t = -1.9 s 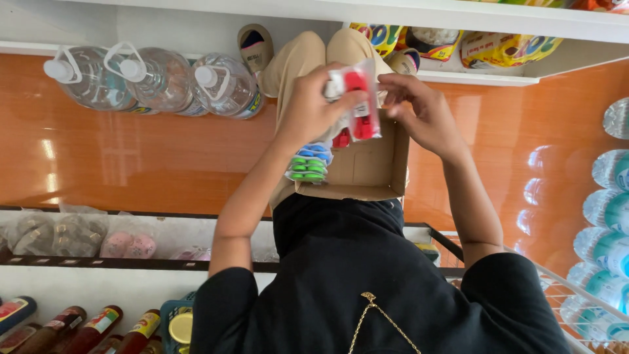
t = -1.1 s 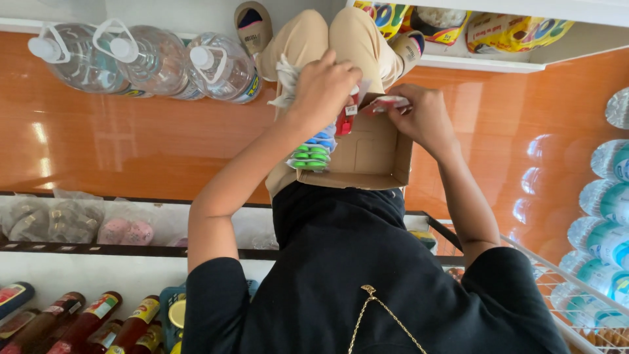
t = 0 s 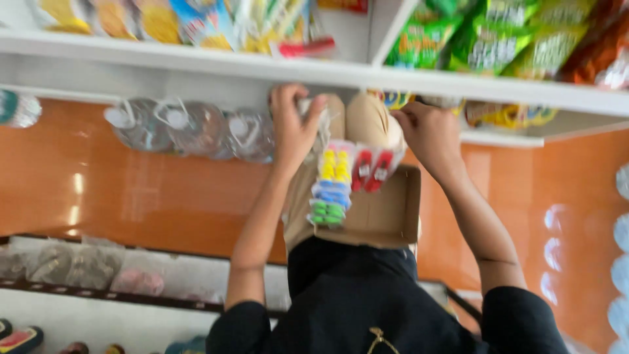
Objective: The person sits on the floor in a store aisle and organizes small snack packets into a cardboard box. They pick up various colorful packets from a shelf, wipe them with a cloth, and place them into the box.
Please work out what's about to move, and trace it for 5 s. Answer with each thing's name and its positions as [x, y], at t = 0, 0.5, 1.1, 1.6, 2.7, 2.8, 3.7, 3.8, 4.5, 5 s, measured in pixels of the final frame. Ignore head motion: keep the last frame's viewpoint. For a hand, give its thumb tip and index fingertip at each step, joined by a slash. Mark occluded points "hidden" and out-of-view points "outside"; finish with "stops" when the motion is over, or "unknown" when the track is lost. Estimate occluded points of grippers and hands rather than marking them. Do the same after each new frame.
grey-white cloth: [313, 116] [265, 163] [275, 115] [287, 70] [289, 75] [341, 109] [307, 111] [308, 118] [360, 65] [387, 115]
red cutter packet: [305, 47] [314, 38] [282, 27] [309, 95] [336, 109] [336, 89] [320, 115] [318, 112] [388, 89] [407, 108]
left hand: [324, 97]/[306, 93] [245, 144]/[258, 139] [254, 96]/[271, 97] [315, 74]/[305, 60] [306, 78]/[291, 53] [351, 110]/[350, 103] [318, 91]/[319, 79] [318, 93]/[320, 84] [364, 63]/[360, 53] [398, 116]/[392, 105]
right hand: [395, 115]/[402, 114] [287, 56]/[282, 31] [294, 46]/[281, 40] [338, 155]/[350, 95] [335, 142]/[333, 137] [340, 143]/[339, 142] [320, 176]/[338, 126] [326, 161]/[335, 126] [396, 132]/[396, 107] [404, 142]/[443, 113]

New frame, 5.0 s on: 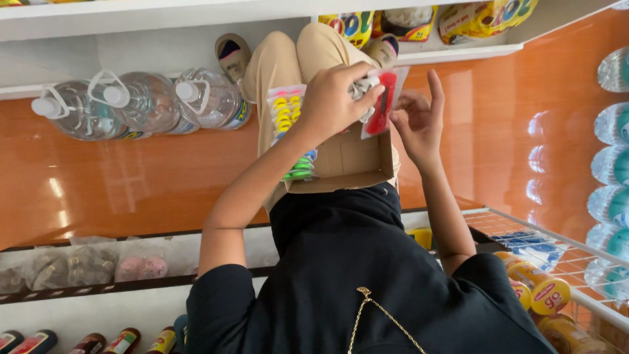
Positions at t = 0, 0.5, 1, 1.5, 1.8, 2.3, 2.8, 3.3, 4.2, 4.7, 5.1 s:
grey-white cloth: [364, 90] [316, 94] [284, 95] [235, 132] [230, 155] [247, 144] [236, 142] [286, 89] [252, 72] [347, 117] [313, 54]
red cutter packet: [381, 102] [369, 111] [365, 116] [336, 124] stops
yellow cutter packet: outside outside outside outside outside outside outside [231, 64] [280, 123] [286, 80] [308, 130]
left hand: [377, 91]/[368, 77] [334, 86]/[325, 66] [300, 86]/[291, 71] [209, 104]/[234, 110] [201, 147]/[222, 135] [231, 146]/[244, 128] [219, 140]/[228, 131] [289, 95]/[289, 77] [283, 84]/[238, 51] [347, 120]/[338, 104] [313, 57]/[301, 50]
right hand: [389, 115]/[430, 74] [374, 110]/[384, 108] [370, 115]/[379, 113] [371, 66]/[384, 50] [252, 3]/outside outside outside [301, 112]/[317, 115] [320, 128]/[304, 109] [328, 124]/[322, 115] [322, 131]/[311, 112]

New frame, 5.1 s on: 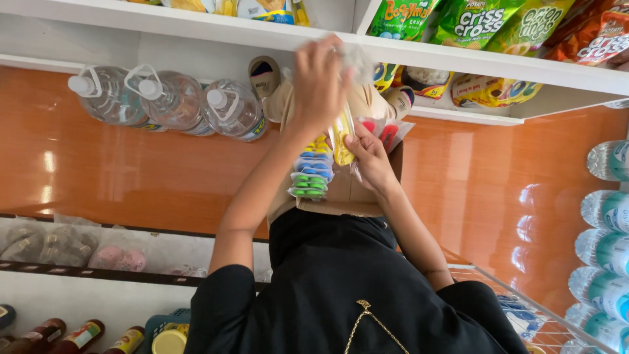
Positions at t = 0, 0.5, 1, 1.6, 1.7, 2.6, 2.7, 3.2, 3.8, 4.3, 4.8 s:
grey-white cloth: [354, 64] [282, 93] [286, 135] [285, 140] [285, 141] [359, 124] [352, 111] [277, 103] [244, 116] [259, 145] [243, 139]
yellow cutter packet: [343, 133] [327, 121] [327, 139] [328, 140] [330, 142] [343, 151] [344, 146] [345, 137] [341, 128] stops
left hand: [353, 66]/[343, 57] [296, 83]/[296, 83] [282, 97]/[294, 110] [294, 118]/[294, 112] [295, 120]/[292, 111] [357, 144]/[356, 113] [363, 131]/[344, 97] [289, 105]/[278, 93] [228, 111]/[208, 113] [251, 145]/[247, 138] [236, 139]/[234, 133]
right hand: [347, 138]/[338, 119] [365, 140]/[344, 137] [365, 161]/[348, 138] [362, 171]/[356, 169] [367, 174]/[362, 172] [352, 154]/[357, 148] [351, 152]/[355, 144] [352, 148]/[359, 151] [374, 109]/[379, 112] outside outside

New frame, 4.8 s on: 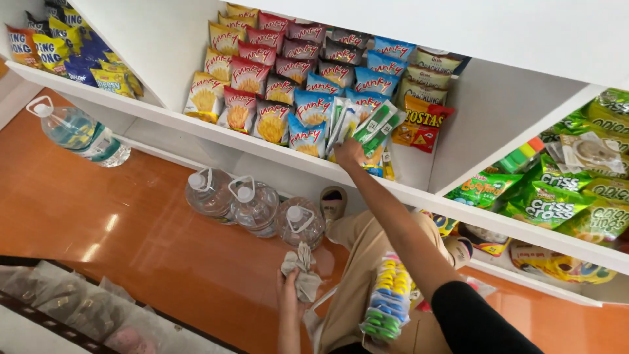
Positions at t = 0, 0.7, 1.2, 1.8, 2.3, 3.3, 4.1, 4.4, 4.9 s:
grey-white cloth: [301, 272] [395, 241] [410, 216] [393, 222] [433, 274] [405, 270] [411, 290] [401, 304] [352, 274]
yellow cutter packet: [344, 128] [413, 235] [417, 278] [415, 274] [410, 242] [452, 298] [440, 315] [435, 312] [454, 310]
left hand: [295, 271]/[294, 265] [388, 260]/[396, 235] [403, 224]/[408, 206] [413, 239]/[393, 225] [414, 287]/[435, 257] [432, 277]/[425, 269] [422, 301]/[424, 279] [411, 307]/[413, 289] [364, 279]/[342, 258]
right hand: [337, 144]/[345, 149] [414, 254]/[415, 228] [414, 291]/[410, 258] [415, 293]/[416, 263] [421, 285]/[416, 274] [424, 317]/[456, 293] [417, 311]/[429, 317] [416, 312]/[427, 318] [448, 266]/[460, 273]

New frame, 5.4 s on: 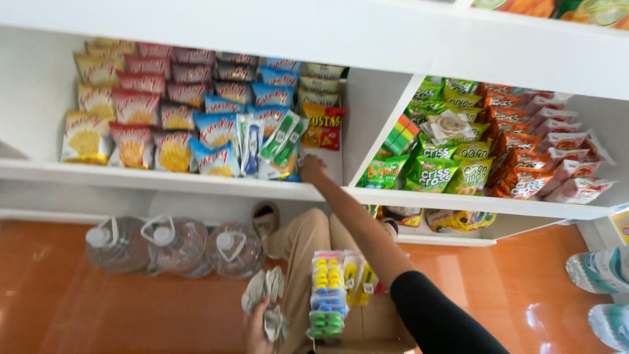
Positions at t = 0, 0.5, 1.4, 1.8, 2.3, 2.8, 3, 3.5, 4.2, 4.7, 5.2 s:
grey-white cloth: [265, 300] [249, 289] [353, 240] [317, 233] [305, 221] [341, 227] [327, 210] [326, 260] [368, 290] [325, 297] [289, 301]
yellow cutter packet: [301, 157] [309, 157] [373, 307] [361, 287] [347, 262] [358, 274] [354, 269] [366, 274] [390, 292] [378, 294] [387, 285]
left hand: [265, 302]/[264, 294] [248, 292]/[245, 276] [350, 244]/[354, 239] [320, 225]/[320, 235] [315, 220]/[310, 216] [337, 247]/[349, 223] [319, 220]/[323, 198] [356, 254]/[340, 254] [380, 304]/[371, 280] [340, 306]/[323, 288] [305, 303]/[286, 281]
right hand: [303, 169]/[310, 163] [314, 170]/[320, 172] [347, 284]/[344, 261] [357, 290]/[337, 268] [349, 279]/[348, 259] [349, 282]/[347, 261] [351, 290]/[357, 270] [359, 290]/[370, 276] [376, 296]/[383, 288] [376, 295]/[384, 297] [388, 278]/[391, 283]

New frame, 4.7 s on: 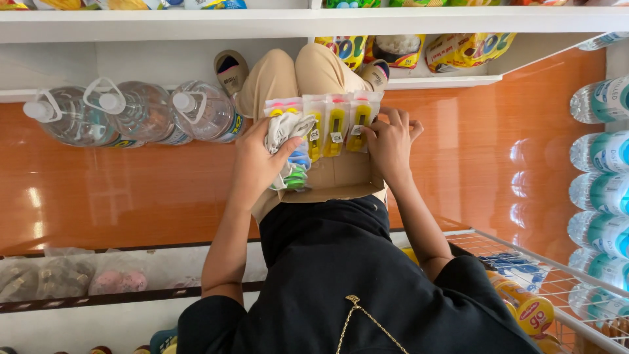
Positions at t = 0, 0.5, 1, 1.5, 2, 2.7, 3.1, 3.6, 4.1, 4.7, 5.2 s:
grey-white cloth: [288, 133] [255, 144] [255, 134] [209, 135] [279, 61] [283, 34] [248, 50] [341, 116] [286, 84] [331, 119] [308, 87]
yellow cutter packet: [359, 126] [364, 109] stops
green cutter packet: outside outside outside outside [280, 2] [282, 96] [292, 101] [302, 75] [330, 114] [321, 148] [323, 138]
left hand: [307, 140]/[286, 124] [271, 143]/[248, 124] [256, 131]/[253, 121] [208, 129]/[209, 131] [286, 64]/[275, 47] [240, 40]/[276, 34] [264, 47]/[251, 36] [345, 109]/[342, 100] [316, 107]/[310, 55] [323, 126]/[319, 113] [320, 91]/[309, 65]
right hand: [360, 130]/[369, 131] [367, 104]/[372, 110] outside outside [321, 45]/[317, 32] [320, 113]/[306, 115] [322, 118]/[308, 107] [330, 132]/[327, 126] [352, 120]/[334, 115] [332, 135]/[337, 120] [331, 134]/[338, 131]

